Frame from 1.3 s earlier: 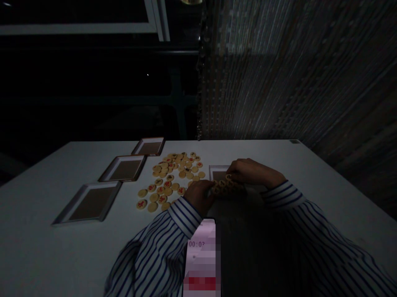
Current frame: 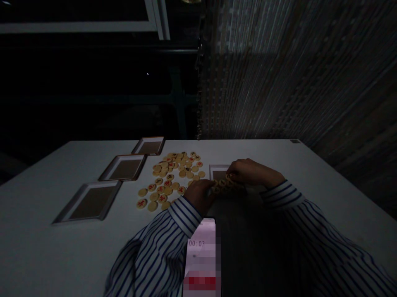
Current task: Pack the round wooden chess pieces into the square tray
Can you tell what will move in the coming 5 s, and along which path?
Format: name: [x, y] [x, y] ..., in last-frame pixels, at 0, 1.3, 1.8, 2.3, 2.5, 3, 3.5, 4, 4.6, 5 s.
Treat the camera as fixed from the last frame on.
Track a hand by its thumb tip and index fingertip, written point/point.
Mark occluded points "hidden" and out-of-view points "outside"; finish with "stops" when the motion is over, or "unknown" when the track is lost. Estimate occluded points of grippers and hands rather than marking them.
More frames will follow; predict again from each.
left hand: [214, 193]/[215, 183] [212, 195]/[214, 184] [212, 192]/[213, 183] [200, 179]/[199, 172] [196, 175]/[193, 169] [166, 166]/[164, 162] [151, 168]/[150, 168] [165, 179]/[162, 175] [170, 178]/[167, 175] [172, 177]/[168, 176]
right hand: [234, 176]/[231, 178] [238, 168]/[237, 169] [239, 165]/[237, 161] [237, 156]/[233, 151] [237, 154]/[232, 148] [236, 153]/[230, 148] [228, 157]/[222, 152] [209, 163]/[204, 158] [187, 174]/[182, 172] [188, 173]/[183, 172]

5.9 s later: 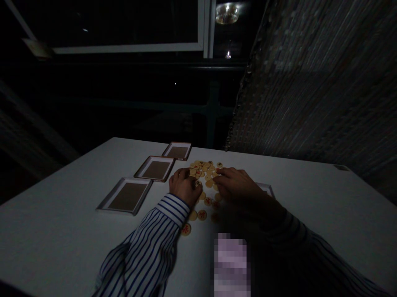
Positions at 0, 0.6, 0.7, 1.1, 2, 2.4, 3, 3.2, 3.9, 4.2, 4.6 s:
round wooden chess piece with black character: [197, 183] [202, 180] [203, 180] [206, 181] [222, 187] [237, 187] [245, 191] [245, 192] [244, 193] [245, 193] [247, 193]
left hand: [200, 185]/[197, 181] [204, 182]/[201, 175] [205, 182]/[203, 175] [208, 184]/[206, 176] [223, 189]/[220, 181] [237, 191]/[235, 182] [246, 193]/[243, 186] [244, 195]/[242, 188] stops
right hand: [220, 185]/[213, 182] [224, 182]/[218, 177] [225, 182]/[219, 176] [232, 184]/[223, 176] [253, 181]/[244, 173] [262, 178]/[252, 170] [263, 177]/[253, 170] [261, 179]/[251, 173] [253, 192]/[246, 188] stops

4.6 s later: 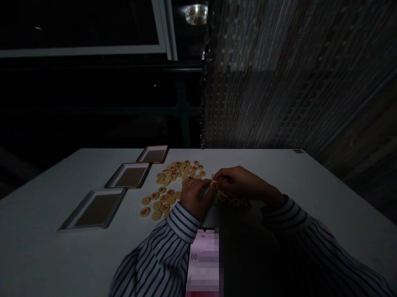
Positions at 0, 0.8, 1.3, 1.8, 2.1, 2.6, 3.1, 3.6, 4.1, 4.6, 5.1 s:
round wooden chess piece with black character: [214, 185] [215, 186] [215, 185] [213, 184] [214, 184] [215, 186] [211, 182] [212, 182] [220, 175] [223, 178] [223, 183]
left hand: [213, 187]/[212, 182] [211, 186]/[211, 184] [213, 187]/[213, 184] [211, 185]/[211, 182] [211, 185]/[210, 182] [213, 185]/[212, 183] [209, 183]/[208, 181] [209, 183]/[207, 181] [213, 193]/[213, 187] [216, 202]/[217, 192] [217, 204]/[217, 193]
right hand: [220, 183]/[214, 182] [219, 183]/[211, 183] [219, 183]/[212, 182] [219, 182]/[213, 180] [219, 181]/[213, 180] [219, 182]/[212, 181] [215, 186]/[208, 177] [214, 186]/[208, 177] [221, 179]/[217, 171] [224, 180]/[222, 177] [225, 184]/[227, 185]

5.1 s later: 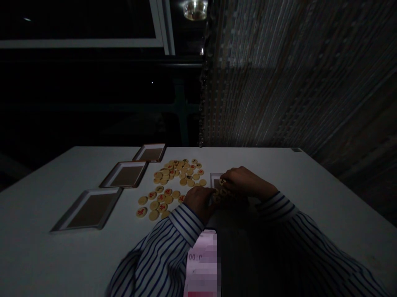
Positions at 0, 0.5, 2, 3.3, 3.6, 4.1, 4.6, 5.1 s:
left hand: [216, 203]/[216, 192] [215, 203]/[216, 191] [216, 202]/[216, 191] [216, 202]/[216, 191] [215, 202]/[216, 191] [216, 203]/[216, 191] [216, 203]/[215, 191] [201, 182]/[200, 177]
right hand: [224, 183]/[226, 183] [226, 184]/[226, 185] [229, 186]/[227, 187] [230, 186]/[227, 187] [230, 186]/[226, 187] [230, 181]/[224, 180] [232, 168]/[225, 166] [232, 165]/[225, 160]

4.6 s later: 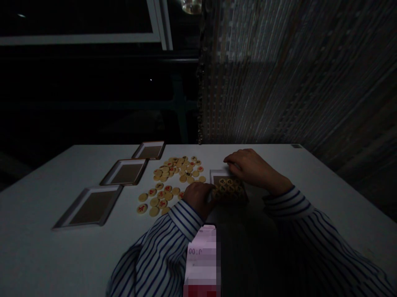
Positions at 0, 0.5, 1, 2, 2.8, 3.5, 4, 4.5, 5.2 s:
left hand: [215, 199]/[215, 187] [200, 179]/[199, 174] [189, 170]/[186, 166] [147, 170]/[147, 170] [154, 163]/[154, 161] [188, 173]/[189, 169] [187, 175]/[188, 173] stops
right hand: [231, 165]/[224, 163] [231, 161]/[224, 157] [233, 158]/[225, 153] [224, 161]/[218, 157] [212, 157]/[208, 155] [208, 152]/[205, 151] [206, 155]/[203, 152] stops

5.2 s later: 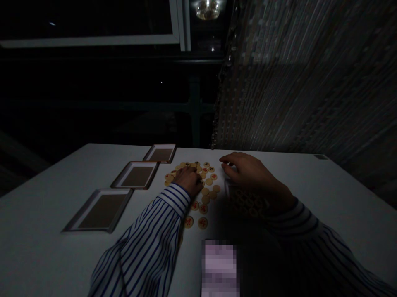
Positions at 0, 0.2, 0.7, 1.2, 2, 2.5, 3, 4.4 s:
round wooden chess piece with black character: hidden hidden [205, 172] [212, 170] [223, 175] [226, 176] stops
left hand: [201, 186]/[201, 182] [202, 184]/[203, 178] [206, 176]/[205, 169] [214, 174]/[213, 166] [223, 180]/[223, 170] [226, 181]/[225, 170] [225, 174]/[225, 172] [225, 171]/[226, 172]
right hand: [224, 165]/[220, 161] [225, 165]/[220, 160] [226, 164]/[221, 159] [231, 165]/[226, 165] [231, 174]/[228, 173] [231, 175]/[227, 174] [229, 176]/[226, 172] [229, 180]/[225, 172]

